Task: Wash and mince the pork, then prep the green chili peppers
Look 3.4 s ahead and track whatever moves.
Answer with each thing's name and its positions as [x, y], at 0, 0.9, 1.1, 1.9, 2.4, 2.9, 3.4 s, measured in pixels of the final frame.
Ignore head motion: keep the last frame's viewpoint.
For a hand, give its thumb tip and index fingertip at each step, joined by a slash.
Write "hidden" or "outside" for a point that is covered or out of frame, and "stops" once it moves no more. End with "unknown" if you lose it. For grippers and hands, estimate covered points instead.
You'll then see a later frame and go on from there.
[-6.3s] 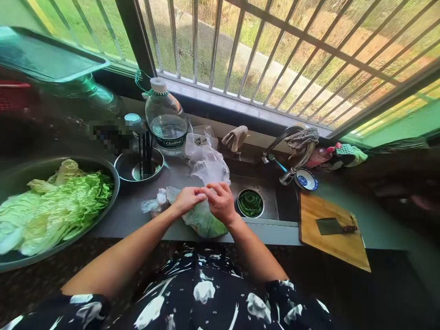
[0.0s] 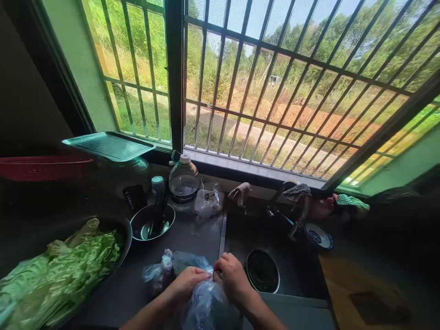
translucent plastic bag of greens: [208, 307] [199, 307] [198, 308] [193, 308] [190, 306] outside [200, 298]
left hand: [213, 274]/[208, 285] [210, 271]/[209, 277] [211, 273]/[210, 280] [208, 277]/[206, 285] [208, 279]/[207, 284] [211, 286]/[204, 294] [220, 259]/[216, 261]
right hand: [218, 273]/[214, 272] [215, 275]/[210, 275] [215, 274]/[211, 275] [215, 275]/[213, 277] [212, 280]/[212, 281] [210, 281]/[206, 282] [257, 261]/[259, 261]

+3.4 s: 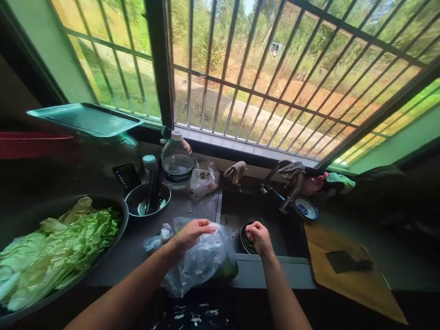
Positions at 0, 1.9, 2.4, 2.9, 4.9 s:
translucent plastic bag of greens: [198, 260] [203, 215] [206, 221] [200, 222] [197, 227]
left hand: [216, 228]/[212, 231] [204, 217]/[204, 207] [188, 211]/[191, 202] unknown
right hand: [250, 230]/[253, 230] [208, 217]/[207, 217] [230, 215]/[228, 211] [218, 220]/[219, 204] unknown

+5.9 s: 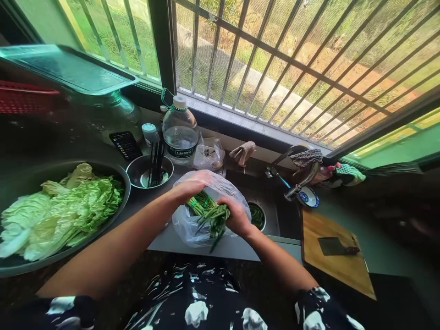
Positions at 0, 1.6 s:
bunch of green onions: [214, 218] [275, 212]
left hand: [217, 183]/[220, 181] [238, 224]/[234, 223]
right hand: [222, 215]/[216, 205] [270, 214]/[272, 206]

